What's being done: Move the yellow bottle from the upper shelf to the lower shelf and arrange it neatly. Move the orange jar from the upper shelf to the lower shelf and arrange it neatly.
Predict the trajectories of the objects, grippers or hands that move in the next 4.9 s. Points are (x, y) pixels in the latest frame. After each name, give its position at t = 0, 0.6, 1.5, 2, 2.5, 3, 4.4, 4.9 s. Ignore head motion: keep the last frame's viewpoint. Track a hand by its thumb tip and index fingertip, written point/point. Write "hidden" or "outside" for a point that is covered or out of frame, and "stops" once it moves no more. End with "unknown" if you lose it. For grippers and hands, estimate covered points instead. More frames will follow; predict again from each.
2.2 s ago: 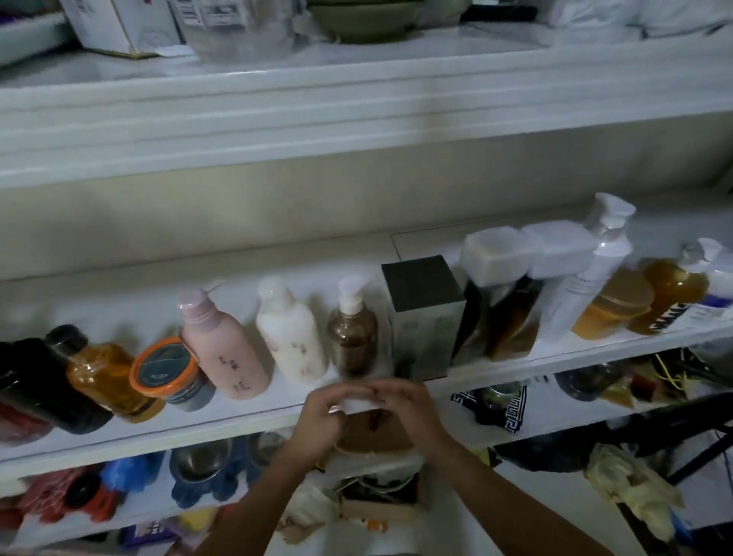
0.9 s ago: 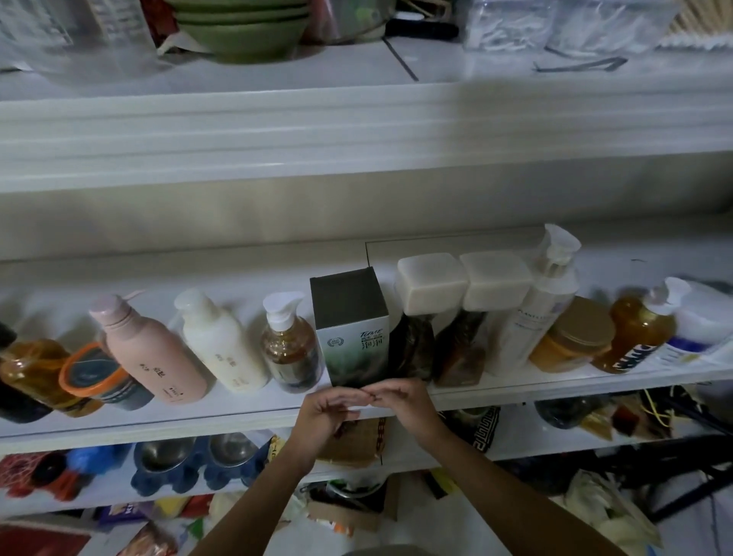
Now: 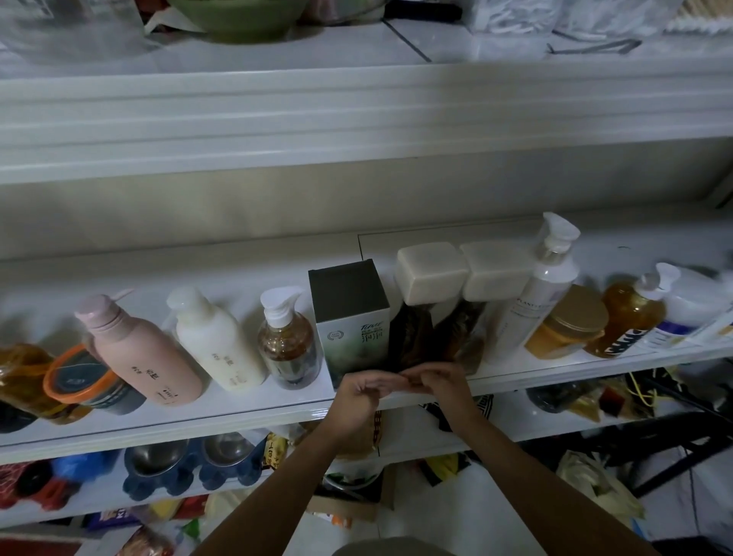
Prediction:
left hand: (379, 395)/(407, 376) (389, 402)/(415, 381) (430, 392)/(459, 377) (496, 376)/(524, 360) (484, 381)/(509, 360) (490, 381)/(513, 358) (499, 385)/(523, 362) (551, 398)/(583, 366)
right hand: (423, 377)/(401, 373) (429, 381)/(409, 375) (465, 369)/(451, 367) (536, 362)/(515, 356) (521, 361)/(512, 360) (515, 361)/(501, 358) (518, 364)/(503, 359) (577, 366)/(564, 359)

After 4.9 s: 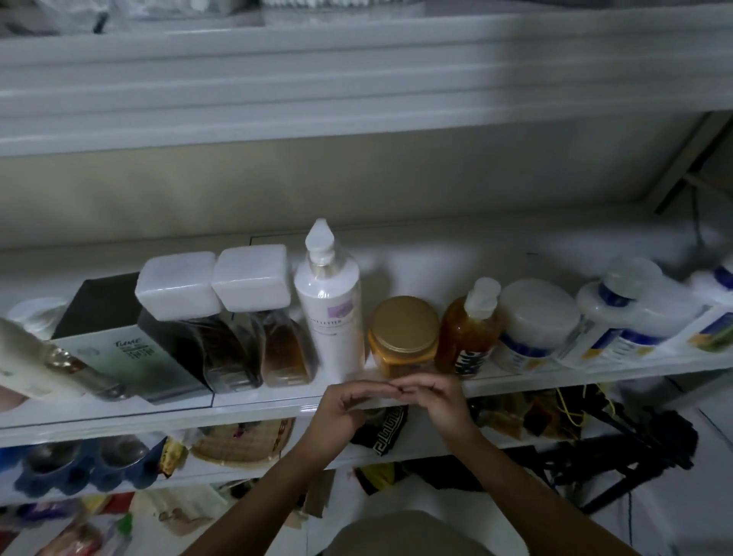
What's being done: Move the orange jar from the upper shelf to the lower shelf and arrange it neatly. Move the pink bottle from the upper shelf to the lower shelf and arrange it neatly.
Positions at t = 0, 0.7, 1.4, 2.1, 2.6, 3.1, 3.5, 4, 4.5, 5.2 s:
left hand: (362, 424)/(399, 390) (393, 387)/(412, 367) (438, 406)/(478, 375) (443, 400)/(476, 363) (497, 395)/(530, 367) (489, 398)/(517, 366) (495, 397)/(526, 367) (562, 394)/(596, 378) (557, 378)/(583, 359) (595, 374)/(630, 360)
right hand: (403, 388)/(390, 380) (413, 378)/(400, 365) (476, 375)/(462, 368) (472, 368)/(458, 360) (535, 367)/(521, 360) (526, 361)/(515, 357) (527, 362)/(517, 358) (608, 379)/(589, 370) (583, 360)/(574, 356) (631, 360)/(633, 350)

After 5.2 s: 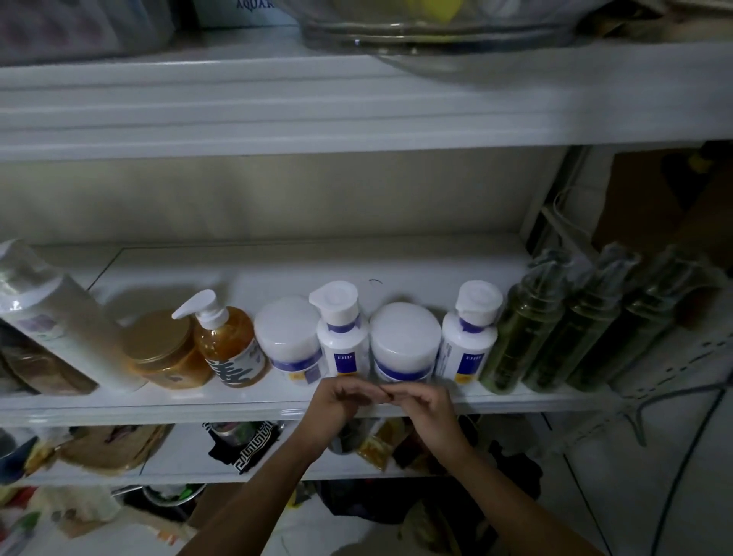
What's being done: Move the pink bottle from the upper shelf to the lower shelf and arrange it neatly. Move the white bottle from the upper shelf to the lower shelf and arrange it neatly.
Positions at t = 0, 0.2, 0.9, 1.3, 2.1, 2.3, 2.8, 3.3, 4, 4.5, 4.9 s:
green pump bottle: (523, 335) (523, 335) (523, 335) (523, 335) (523, 335) (523, 335) (523, 335) (523, 335) (519, 323) stops
green pump bottle: (575, 332) (575, 332) (575, 332) (575, 332) (575, 332) (575, 332) (575, 332) (575, 332) (575, 332) (564, 327) (563, 324)
left hand: (356, 407)/(384, 395) (360, 406)/(387, 392) (371, 397)/(387, 392) (416, 409)/(433, 403) (433, 411)/(468, 392) (438, 410)/(473, 392) (476, 411)/(513, 390) (491, 406)/(514, 393) (495, 409)/(533, 387) (498, 401)/(528, 391) (494, 403)/(528, 389)
right hand: (395, 395)/(379, 385) (397, 389)/(380, 381) (398, 388)/(381, 380) (454, 408)/(434, 399) (470, 389)/(454, 384) (470, 389)/(456, 385) (522, 393)/(501, 383) (518, 395)/(497, 388) (537, 389)/(518, 381) (532, 391)/(513, 384) (530, 386)/(512, 381)

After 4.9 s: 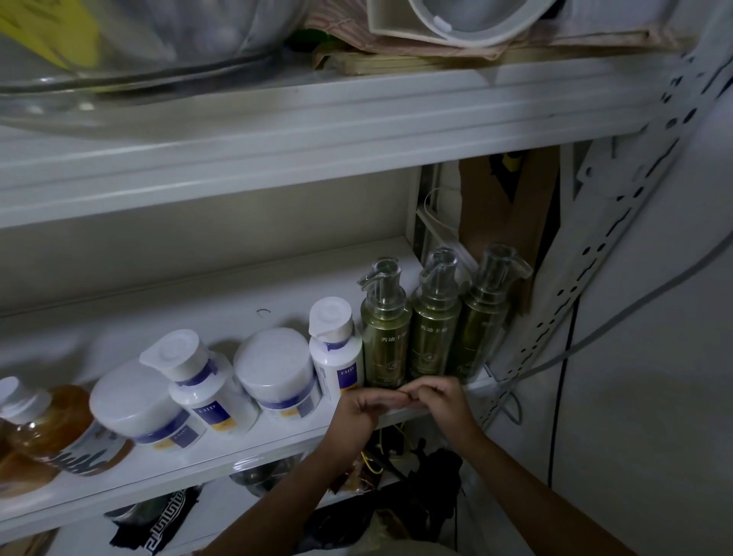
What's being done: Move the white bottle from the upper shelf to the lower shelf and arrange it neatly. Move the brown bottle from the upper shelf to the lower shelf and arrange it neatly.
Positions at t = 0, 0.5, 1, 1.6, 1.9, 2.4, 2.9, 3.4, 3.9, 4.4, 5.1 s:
left hand: (382, 416)/(409, 396) (417, 418)/(441, 389) (416, 410)/(441, 388) (425, 417)/(454, 393) (428, 409)/(455, 378) (425, 412)/(456, 375) (399, 411)/(430, 391) (400, 402)/(428, 385) (397, 401)/(418, 388) (420, 408)/(447, 378) (413, 405)/(440, 376)
right hand: (414, 390)/(397, 390) (445, 387)/(430, 384) (447, 385)/(429, 382) (459, 391)/(446, 389) (463, 383)/(447, 378) (463, 377)/(447, 374) (436, 384)/(418, 385) (433, 382)/(416, 381) (423, 383)/(406, 382) (454, 381)/(437, 378) (453, 379)/(438, 377)

